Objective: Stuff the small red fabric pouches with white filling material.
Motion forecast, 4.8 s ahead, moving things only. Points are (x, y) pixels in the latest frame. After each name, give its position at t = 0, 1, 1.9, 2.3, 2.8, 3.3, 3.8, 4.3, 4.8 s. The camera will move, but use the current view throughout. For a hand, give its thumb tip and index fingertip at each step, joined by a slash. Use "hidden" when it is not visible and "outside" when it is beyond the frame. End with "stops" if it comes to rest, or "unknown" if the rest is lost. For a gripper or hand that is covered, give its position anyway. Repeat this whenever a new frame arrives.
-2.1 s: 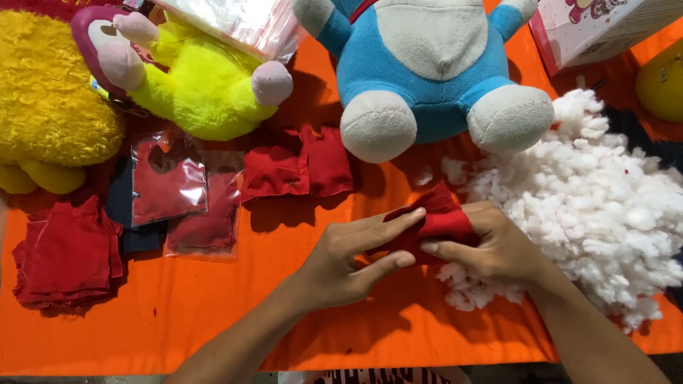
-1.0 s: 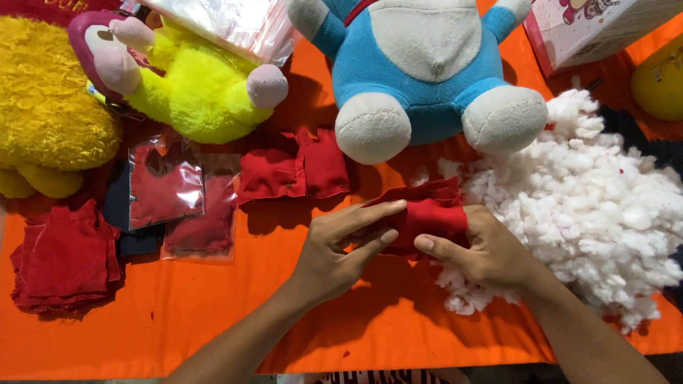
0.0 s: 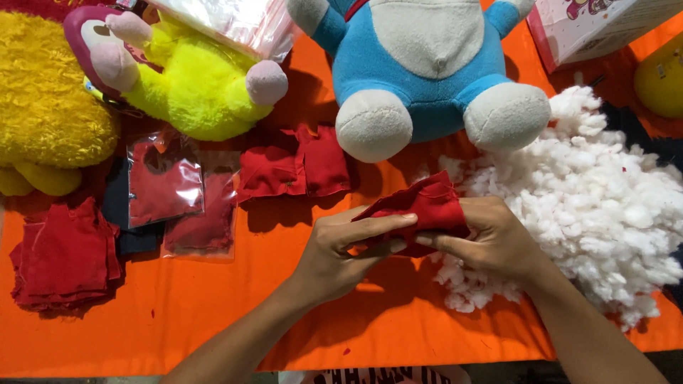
small red fabric pouch: (414, 214) (388, 216) (389, 219) (390, 220) (388, 217) (385, 213) (392, 214) (394, 218) (401, 231)
left hand: (400, 242)/(410, 213) (386, 228)/(382, 216) (384, 230)/(384, 220) (386, 228)/(387, 221) (380, 223)/(380, 216) (382, 218)/(379, 211) (388, 223)/(381, 191) (390, 229)/(384, 193) (400, 244)/(399, 208)
right hand: (423, 236)/(412, 220) (454, 205)/(442, 188) (414, 241)/(410, 242) (414, 257)/(398, 248) (425, 229)/(414, 222) (449, 213)/(448, 204) (453, 220)/(458, 211) (434, 225)/(438, 209) (423, 229)/(462, 233)

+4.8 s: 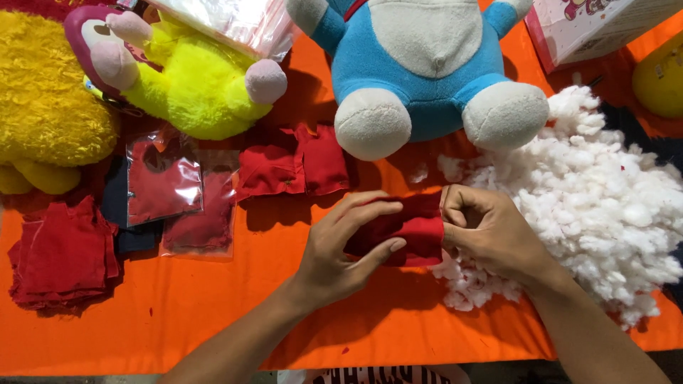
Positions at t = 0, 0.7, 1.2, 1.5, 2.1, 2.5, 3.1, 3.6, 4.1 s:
small red fabric pouch: (401, 227) (410, 220) (408, 214) (407, 217) (410, 222) (411, 215) (413, 222) (410, 227) (410, 231)
left hand: (401, 240)/(399, 204) (381, 215)/(385, 183) (387, 218)/(391, 185) (389, 220)/(394, 185) (394, 226)/(397, 191) (395, 231)/(396, 191) (401, 241)/(401, 196) (396, 227)/(403, 194) (395, 227)/(401, 197)
right hand: (423, 225)/(463, 229) (418, 242)/(398, 229) (417, 239)/(398, 205) (415, 243)/(400, 226) (407, 251)/(408, 246) (409, 242)/(406, 233) (413, 248)/(427, 255) (413, 256)/(427, 260) (406, 260)/(420, 262)

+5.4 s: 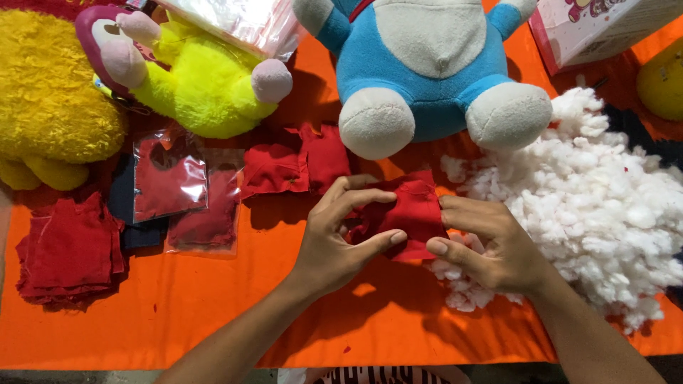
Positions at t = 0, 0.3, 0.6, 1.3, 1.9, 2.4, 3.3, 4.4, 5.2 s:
small red fabric pouch: (397, 217) (400, 224) (392, 207) (394, 203) (407, 216) (407, 212) (404, 219) (421, 203) (425, 214)
tuft of white filling: hidden hidden hidden hidden (441, 200) (443, 190) (441, 215) hidden hidden
left hand: (398, 233)/(388, 195) (395, 226)/(393, 206) (386, 211)/(385, 195) (377, 206)/(385, 198) (400, 229)/(392, 202) stops
right hand: (423, 239)/(412, 239) (446, 228)/(423, 230) (502, 194)/(475, 185) (443, 208)/(418, 174) (435, 210)/(434, 191) (454, 202)/(447, 194) (454, 223)/(441, 211) (439, 227)/(449, 208) (421, 238)/(437, 253)

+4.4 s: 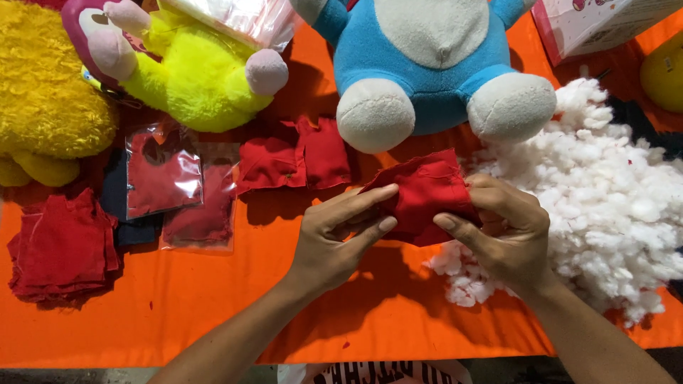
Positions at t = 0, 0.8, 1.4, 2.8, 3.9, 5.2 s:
small red fabric pouch: (420, 198) (425, 210) (422, 208) (419, 201) (397, 204) (390, 193)
left hand: (393, 223)/(395, 187) (395, 224)/(398, 186) (396, 221)/(397, 182) (401, 228)/(405, 194) (385, 206)/(388, 178) (380, 196)/(380, 176)
right hand: (439, 223)/(449, 203) (421, 234)/(437, 249) (428, 229)/(437, 242) (413, 230)/(417, 236) (431, 258)/(411, 234) (436, 229)/(420, 199)

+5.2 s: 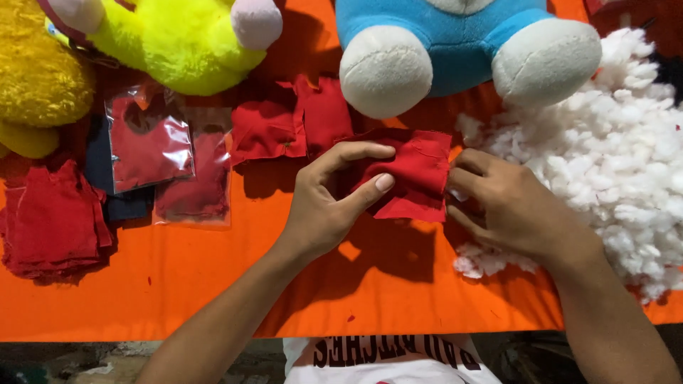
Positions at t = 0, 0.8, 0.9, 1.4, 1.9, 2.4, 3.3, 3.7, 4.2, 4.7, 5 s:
small red fabric pouch: (401, 174) (400, 187) (401, 187) (400, 187) (401, 193) (393, 180) (399, 188) (409, 193) (405, 189) (407, 190) (419, 203)
tuft of white filling: hidden hidden hidden hidden (442, 205) (445, 177) hidden hidden hidden hidden hidden
left hand: (390, 178)/(390, 154) (391, 186)/(396, 165) (391, 186)/(396, 165) (390, 188)/(391, 160) (393, 191)/(389, 174) (380, 173)/(386, 168) (392, 188)/(387, 171) (405, 209)/(408, 185) (399, 205)/(410, 181) (401, 206)/(410, 179) (414, 215)/(425, 187)
right hand: (448, 210)/(432, 177) (445, 192)/(450, 164) (453, 194)/(448, 166) (418, 208)/(420, 193) (449, 186)/(431, 167) (457, 174)/(456, 155) (443, 203)/(437, 190) (447, 201)/(449, 186) (442, 218)/(419, 199) (441, 210)/(429, 199) (429, 214)/(424, 228)

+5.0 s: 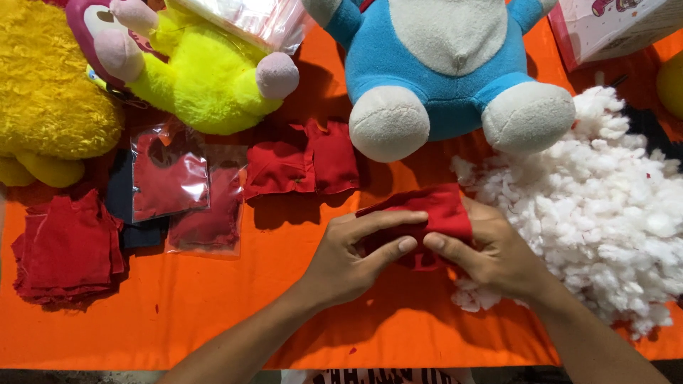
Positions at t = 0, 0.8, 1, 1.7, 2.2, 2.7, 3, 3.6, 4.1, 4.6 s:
small red fabric pouch: (418, 225) (432, 211) (434, 216) (429, 218) (427, 223) (425, 223) (424, 229) (422, 226) stops
left hand: (413, 236)/(424, 210) (409, 231)/(416, 206) (413, 238)/(421, 214) (407, 231)/(420, 208) (411, 232)/(420, 206) (406, 232)/(411, 198) (406, 232)/(411, 194) (405, 229)/(408, 187) (407, 241)/(416, 215) (422, 253)/(426, 224)
right hand: (427, 236)/(423, 249) (425, 244)/(422, 226) (425, 245)/(425, 254) (423, 248)/(429, 261) (421, 249)/(422, 262) (417, 254)/(441, 266) (415, 261)/(445, 274) (427, 247)/(451, 266) (429, 248)/(432, 264) (425, 246)/(430, 264)

